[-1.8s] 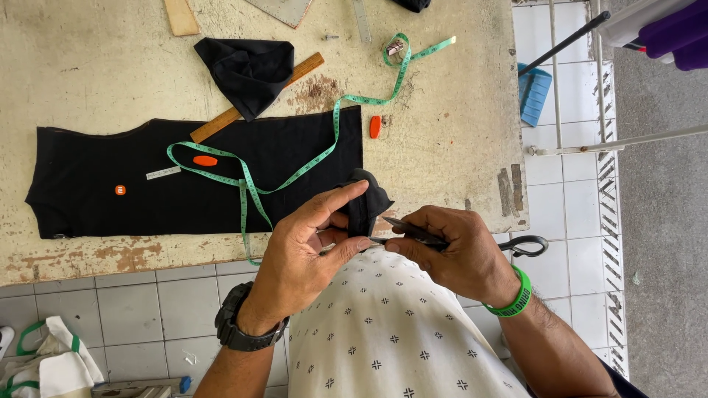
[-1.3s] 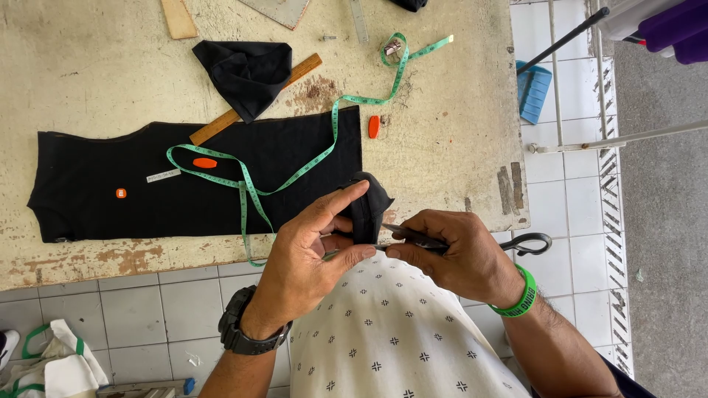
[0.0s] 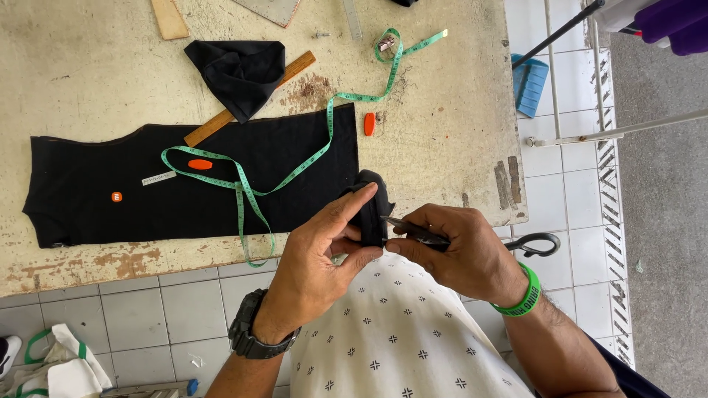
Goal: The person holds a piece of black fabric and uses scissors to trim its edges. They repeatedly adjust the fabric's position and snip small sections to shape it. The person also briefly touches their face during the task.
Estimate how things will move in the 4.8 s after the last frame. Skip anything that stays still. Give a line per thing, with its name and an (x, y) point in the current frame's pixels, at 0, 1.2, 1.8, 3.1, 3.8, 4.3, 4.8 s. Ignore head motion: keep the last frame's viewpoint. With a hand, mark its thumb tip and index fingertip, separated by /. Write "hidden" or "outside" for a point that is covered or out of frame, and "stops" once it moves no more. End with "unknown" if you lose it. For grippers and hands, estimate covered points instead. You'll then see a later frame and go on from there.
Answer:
small black fabric piece: (372, 208) (370, 196) (368, 197) (376, 199) (360, 200) stops
left hand: (380, 258)/(371, 190) (372, 242)/(360, 184) (373, 243)/(364, 183) (380, 246)/(373, 186) (363, 241)/(358, 175) (362, 238)/(360, 174) (359, 232)/(353, 167)
right hand: (392, 243)/(405, 239) (388, 239)/(405, 234) (392, 236)/(408, 227) (400, 236)/(416, 228) (385, 227)/(383, 210) (385, 232)/(384, 230) (397, 231)/(400, 234)

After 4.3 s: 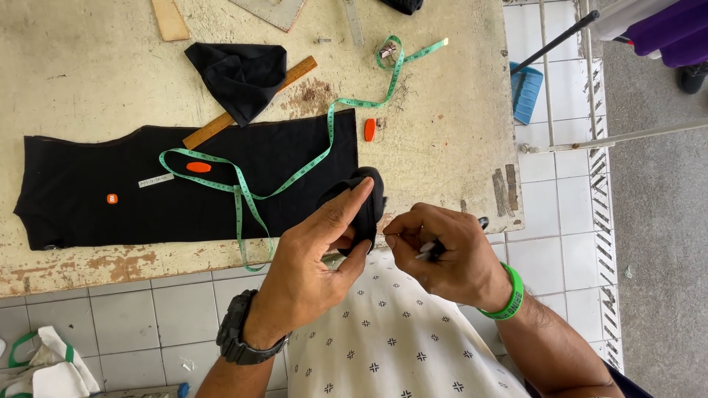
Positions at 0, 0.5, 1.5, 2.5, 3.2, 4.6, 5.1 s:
small black fabric piece: (366, 209) (366, 207) (372, 207) (373, 203) (367, 201) (366, 198) (363, 195)
black scissors: (442, 247) (451, 240) (456, 253) (448, 253) (450, 238) (446, 238) (434, 255)
left hand: (368, 246)/(369, 183) (365, 240)/(362, 176) (370, 244)/(369, 181) (374, 247)/(374, 181) (370, 243)/(363, 172) (372, 242)/(364, 176) (352, 235)/(346, 174)
right hand: (391, 240)/(390, 238) (403, 240)/(406, 243) (398, 241)/(406, 228) (394, 245)/(392, 222) (404, 225)/(412, 229) (397, 240)/(396, 245) (420, 234)/(423, 242)

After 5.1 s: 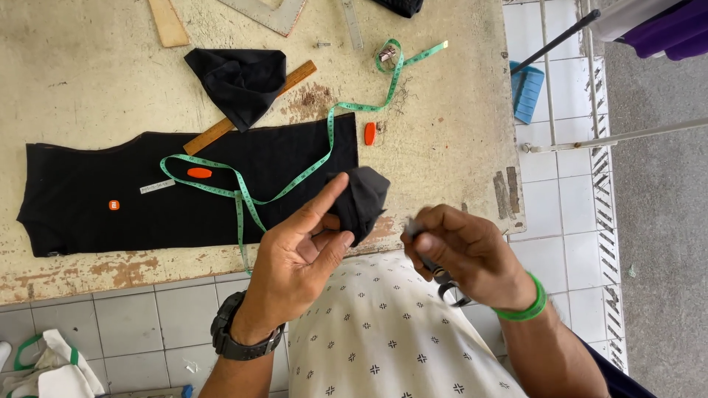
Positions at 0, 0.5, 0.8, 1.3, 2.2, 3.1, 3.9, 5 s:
small black fabric piece: (362, 202) (362, 203) (360, 207) (371, 207) (366, 218) (379, 214) (378, 211) (383, 226)
black scissors: (434, 263) (452, 250) (452, 253) (451, 255) (448, 254) (452, 249) (459, 253) (461, 252)
left hand: (351, 243)/(345, 182) (358, 252)/(339, 180) (366, 257)/(349, 185) (370, 253)/(357, 191) (374, 253)/(375, 215) (379, 258)/(370, 213) (376, 262)/(368, 220) (381, 266)/(378, 218)
right hand: (419, 241)/(422, 249) (394, 252)/(405, 231) (392, 257)/(402, 233) (388, 255)/(400, 234) (395, 251)/(398, 233) (394, 251)/(407, 234) (395, 258)/(407, 238) (397, 254)/(413, 238)

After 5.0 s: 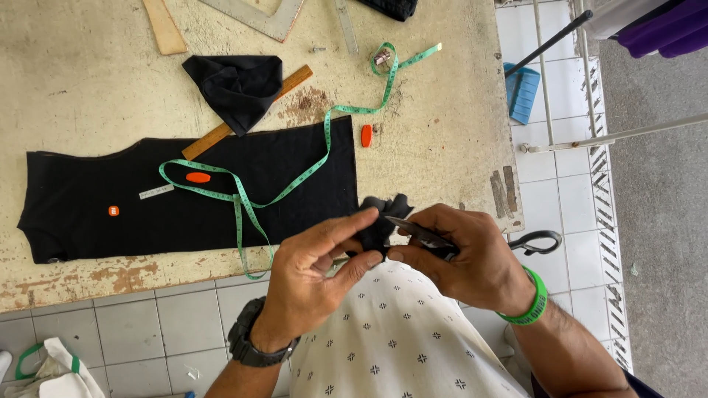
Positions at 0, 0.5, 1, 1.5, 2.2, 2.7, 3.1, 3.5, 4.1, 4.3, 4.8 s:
small black fabric piece: (378, 223) (376, 216) (377, 213) (361, 200) (381, 243) (376, 222) (361, 198) (370, 202) (367, 206) (365, 213) (374, 202)
black scissors: (457, 248) (453, 239) (457, 236) (432, 245) (451, 238) (472, 231) (432, 266) (438, 242) (445, 245) (449, 240) (436, 250)
left hand: (378, 263)/(374, 215) (374, 260)/(367, 210) (374, 250)/(368, 197) (349, 219)/(348, 184) (369, 237)/(364, 240) (346, 217)/(353, 192) (353, 223)/(345, 175) (365, 239)/(356, 182) (366, 242)/(359, 185) (362, 246)/(347, 185) (369, 245)/(371, 198)
right hand: (393, 251)/(409, 235) (388, 248)/(405, 229) (399, 242)/(418, 228) (386, 228)/(382, 217) (397, 226)/(414, 238) (404, 233)/(400, 224) (372, 264)/(373, 248) (382, 226)/(376, 209) (398, 231)/(397, 235) (403, 215)/(411, 207) (381, 238)/(385, 237)

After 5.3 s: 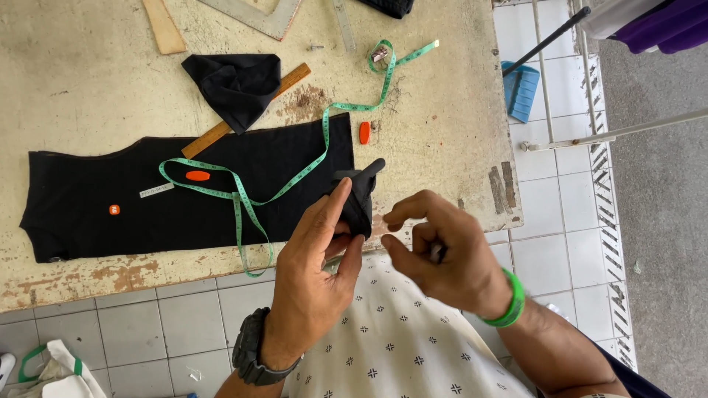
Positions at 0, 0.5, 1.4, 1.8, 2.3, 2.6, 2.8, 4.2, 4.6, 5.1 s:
small black fabric piece: (358, 199) (364, 206) (365, 213) (358, 206) (365, 208) (345, 195) (347, 200) (357, 211) (358, 217) (366, 220)
black scissors: (438, 252) (439, 242) (445, 238) (430, 248) (433, 239) (416, 235) (435, 236) (437, 251) stops
left hand: (360, 240)/(348, 184) (364, 236)/(357, 194) (364, 253)/(353, 190) (362, 242)/(346, 183) (353, 240)/(340, 180) (338, 235)/(326, 175) (343, 241)/(326, 177) (360, 256)/(345, 200) (362, 256)/(350, 200) (364, 261)/(354, 207)
right hand: (385, 240)/(393, 233) (385, 236)/(387, 244) (380, 234)/(380, 222) (382, 237)/(384, 237) (434, 174)/(413, 197) (392, 231)/(392, 243) (386, 235)/(392, 227) (377, 252)/(386, 234) (379, 247)/(392, 235) (379, 255)/(396, 240)

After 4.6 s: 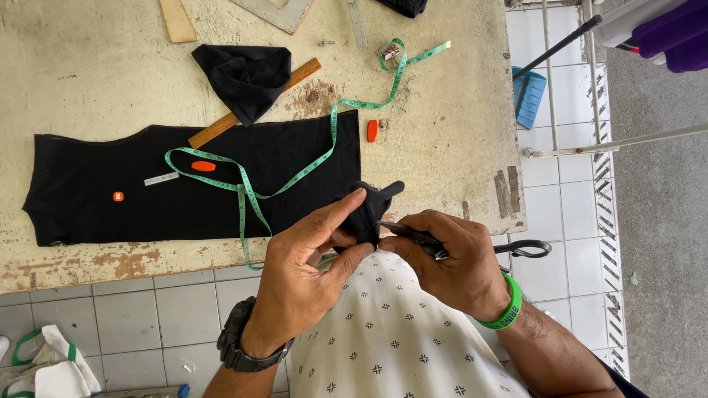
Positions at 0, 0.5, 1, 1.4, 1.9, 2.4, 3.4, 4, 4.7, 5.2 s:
small black fabric piece: (368, 212) (376, 216) (374, 217) (375, 215) (363, 208) (368, 217) (371, 222) (369, 221) (372, 216) (373, 190)
black scissors: (445, 248) (448, 251) (447, 250) (453, 249) (458, 239) (453, 233) (456, 230) (451, 233) (463, 233) (445, 245)
left hand: (370, 252)/(362, 195) (372, 257)/(365, 202) (371, 257)/(364, 205) (374, 258)/(369, 203) (363, 254)/(353, 194) (366, 261)/(362, 195) (372, 258)/(378, 196) (373, 259)/(370, 191) (370, 251)/(368, 186) (359, 215)/(355, 172)
right hand: (387, 243)/(400, 232) (386, 252)/(404, 237) (386, 254)/(401, 237) (391, 248)/(409, 236) (406, 257)/(418, 233) (389, 235)/(383, 221) (408, 218)/(409, 218) (387, 240)/(385, 227) (424, 220)/(422, 224) (396, 227)/(399, 220)

